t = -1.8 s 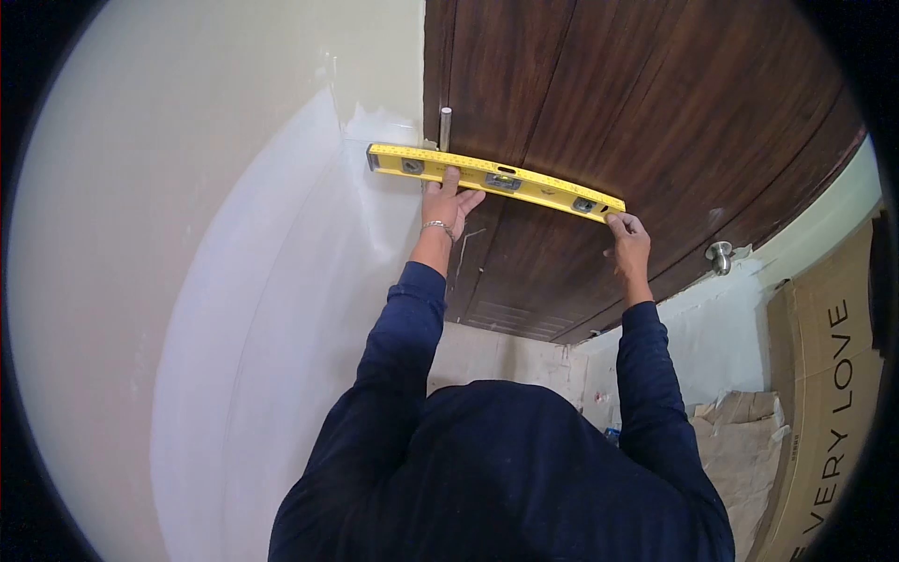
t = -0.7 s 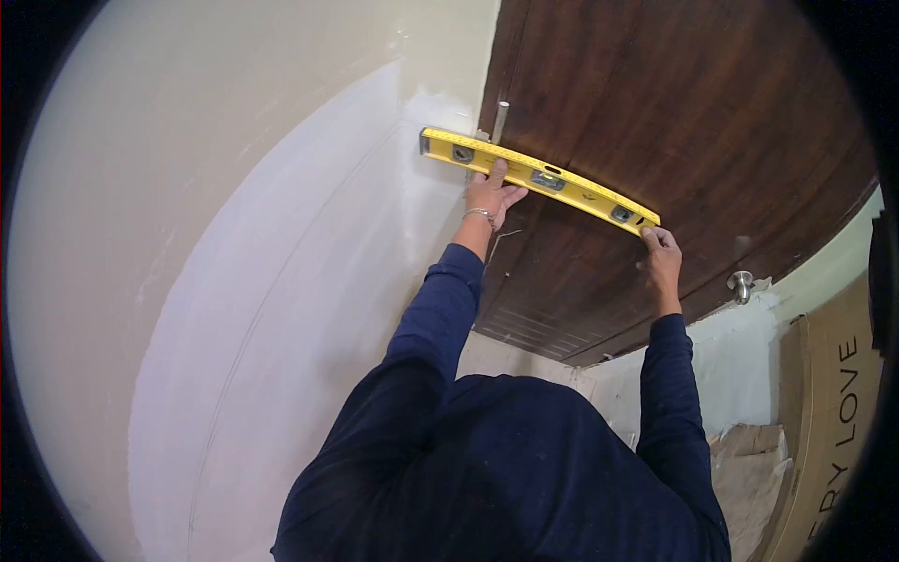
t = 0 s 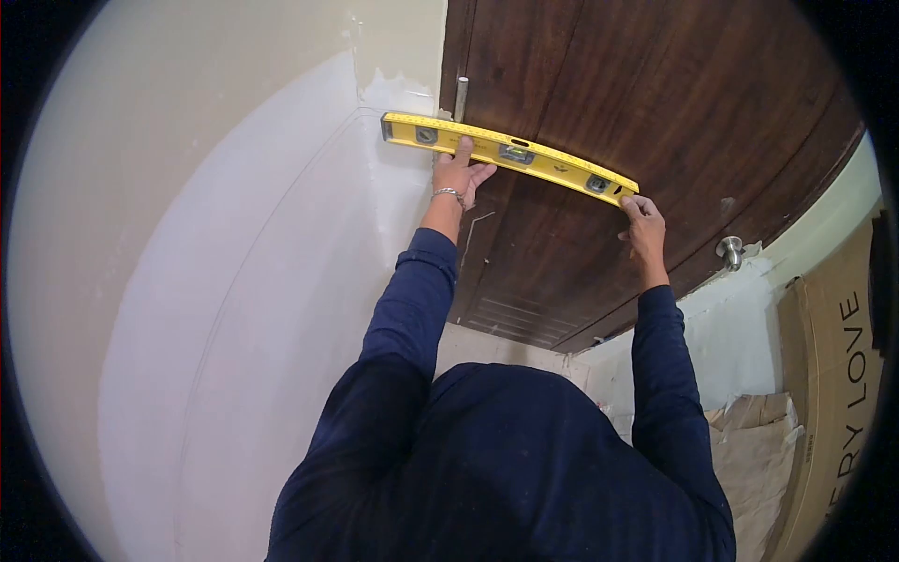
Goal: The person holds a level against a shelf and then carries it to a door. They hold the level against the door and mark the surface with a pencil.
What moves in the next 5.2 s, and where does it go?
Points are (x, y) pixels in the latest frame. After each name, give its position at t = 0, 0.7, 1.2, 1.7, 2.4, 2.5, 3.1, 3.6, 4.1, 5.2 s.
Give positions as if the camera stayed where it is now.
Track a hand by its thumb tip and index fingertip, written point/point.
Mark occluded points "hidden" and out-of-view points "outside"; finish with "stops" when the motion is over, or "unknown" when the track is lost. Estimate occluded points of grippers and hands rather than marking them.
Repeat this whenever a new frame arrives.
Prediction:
orange pencil: hidden hidden hidden hidden hidden hidden hidden (639, 247) (633, 212) (634, 210)
right hand: (627, 198)/(625, 199) (628, 197)/(626, 199) (629, 242)/(627, 253) (521, 474)/(514, 474) (560, 502)/(556, 512) (561, 490)/(557, 499) (568, 440)/(568, 448) (649, 219)/(637, 217) (644, 183)/(634, 183) (641, 182)/(636, 182)

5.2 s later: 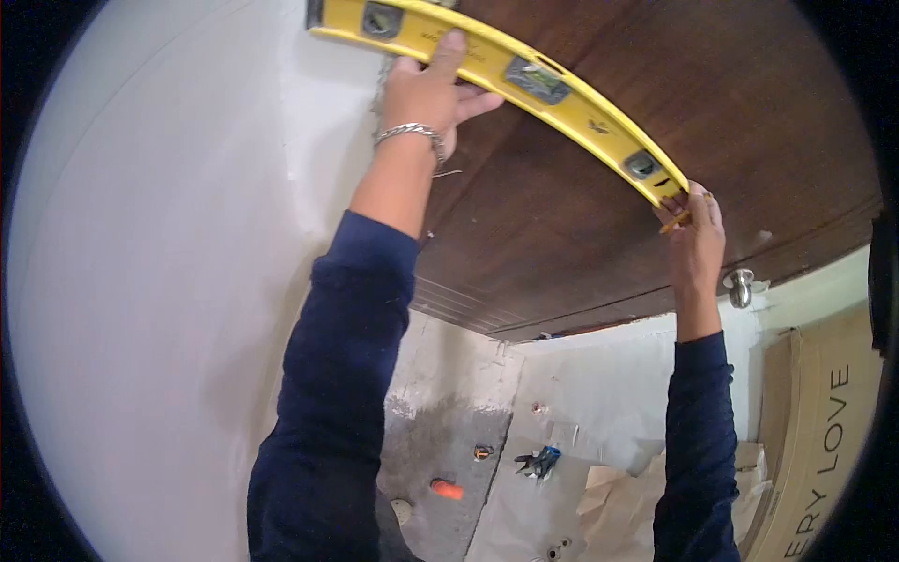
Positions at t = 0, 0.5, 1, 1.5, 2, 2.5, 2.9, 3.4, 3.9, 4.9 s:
yellow spirit level: (538, 79) (534, 80) (535, 82) (531, 82) (533, 81) (535, 84) (508, 63) (523, 73) stops
orange pencil: (676, 222) (706, 183) (695, 189) (713, 211) (675, 163) (653, 135) (514, 22) outside outside (570, 43)
right hand: (700, 189)/(686, 184) (731, 198)/(717, 188) (697, 199)/(697, 192) (718, 228)/(718, 221) (689, 185)/(685, 174) (664, 157)/(662, 150) (523, 42)/(531, 31) (497, 20)/(503, 8) (512, 19)/(519, 5) (591, 58)/(588, 60)

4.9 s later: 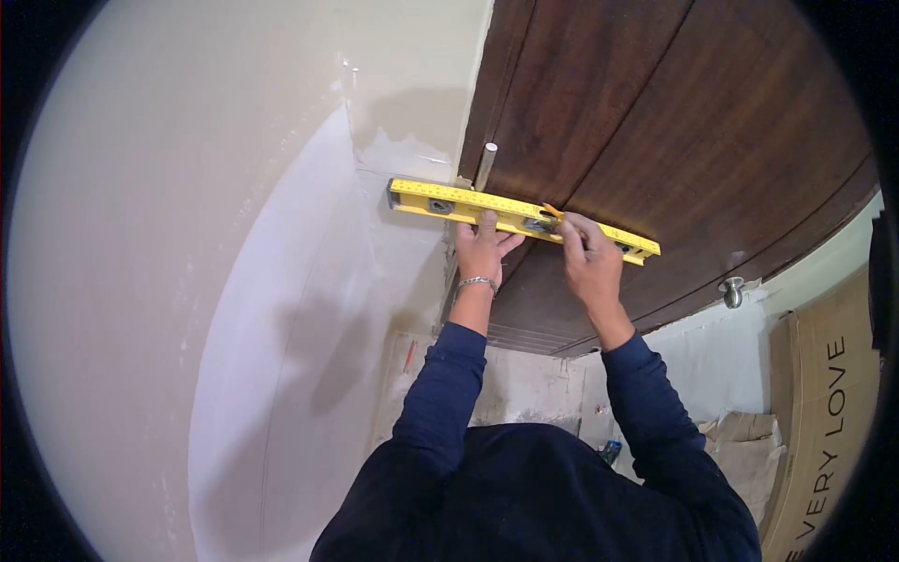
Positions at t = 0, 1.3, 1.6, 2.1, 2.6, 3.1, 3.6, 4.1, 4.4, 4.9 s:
yellow spirit level: (535, 221) (538, 220) (533, 247) (507, 503) (509, 510) (521, 511) (526, 524) (530, 525) (534, 528) (535, 536)
orange pencil: (556, 214) (677, 267) (697, 376) (651, 462) (612, 514) (605, 505) (591, 524) (603, 517) (607, 518) (607, 526)
left hand: (489, 207)/(485, 204) (491, 209)/(488, 205) (488, 232)/(487, 226) (477, 505)/(475, 500) (479, 511)/(476, 504) (482, 521)/(485, 505) (478, 532)/(484, 509) (479, 540)/(484, 520) (483, 545)/(485, 524) (484, 554)/(482, 532)
right hand: (568, 226)/(568, 219) (682, 274)/(683, 266) (703, 383)/(700, 375) (603, 550)/(606, 548) (618, 509)/(614, 511) (613, 503)/(610, 493) (612, 533)/(603, 512) (624, 519)/(616, 507) (628, 519)/(622, 507) (630, 527)/(624, 512)

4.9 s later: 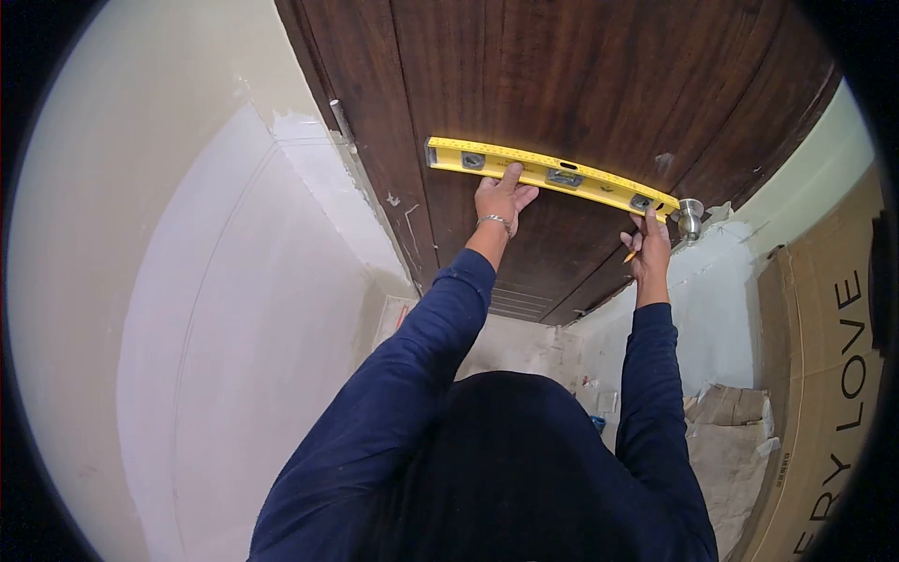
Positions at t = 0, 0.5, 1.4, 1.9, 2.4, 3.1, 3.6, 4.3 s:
yellow spirit level: (563, 174) (566, 171) (580, 148) (588, 135) (592, 125) (595, 119) (596, 117) (603, 109)
orange pencil: (631, 256) (633, 255) (649, 234) (654, 225) (658, 217) (662, 212) (662, 212) (672, 102)
left hand: (516, 163)/(513, 166) (519, 158)/(515, 163) (536, 130)/(530, 140) (542, 115)/(539, 126) (547, 105)/(542, 114) (552, 97)/(547, 109) (551, 97)/(546, 107) (560, 86)/(558, 103)
right hand: (654, 209)/(644, 213) (657, 206)/(647, 211) (671, 186)/(660, 190) (677, 178)/(665, 180) (682, 170)/(670, 176) (684, 166)/(672, 171) (686, 165)/(672, 170) (668, 96)/(657, 100)

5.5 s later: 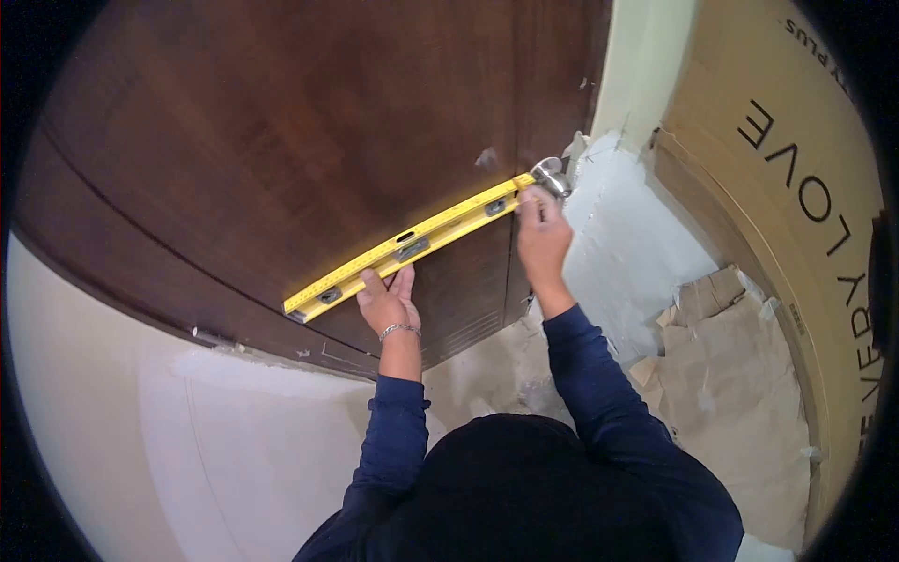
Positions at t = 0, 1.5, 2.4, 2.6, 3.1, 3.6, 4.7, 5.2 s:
yellow spirit level: (412, 246) (410, 240) (411, 237) (411, 235) (411, 234) (411, 233) (393, 232) (399, 424)
orange pencil: (524, 197) (544, 177) (545, 174) (562, 167) (544, 177) hidden hidden hidden
left hand: (363, 268)/(375, 266) (364, 260)/(374, 256) (362, 261)/(372, 258) (365, 257)/(377, 258) (366, 255)/(376, 251) (364, 255)/(378, 249) (357, 255)/(371, 243) (368, 460)/(376, 436)
right hand: (529, 198)/(530, 192) (555, 186)/(548, 181) (549, 177)/(543, 176) (573, 171)/(568, 168) (543, 179)/(545, 172) (527, 188)/(526, 182) (561, 372)/(556, 373) (617, 477)/(618, 478)

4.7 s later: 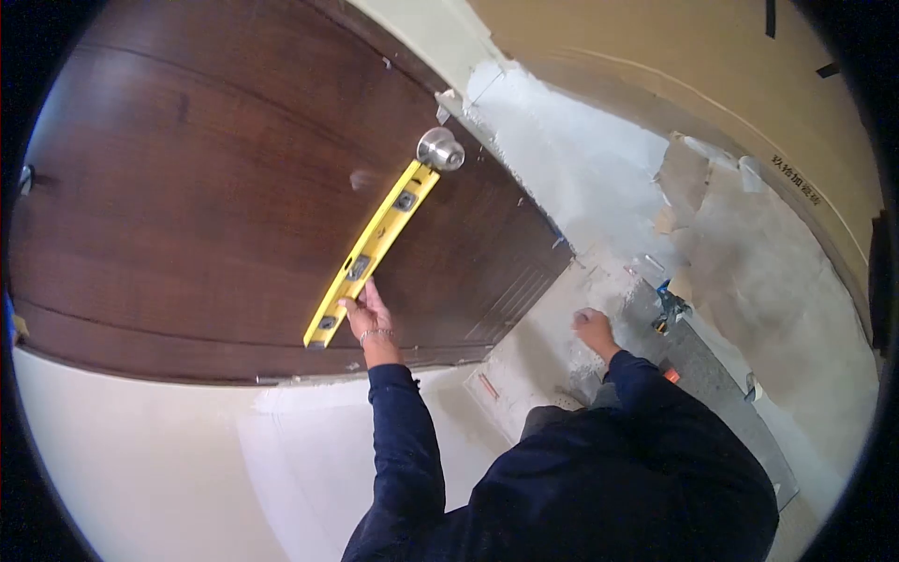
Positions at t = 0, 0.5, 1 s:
yellow spirit level: (357, 266) (425, 406) (540, 515)
left hand: (335, 298)/(348, 281) (405, 441)/(412, 420) (512, 535)/(514, 525)
right hand: (577, 315)/(577, 316) (694, 404)/(697, 405) (707, 485)/(711, 465)

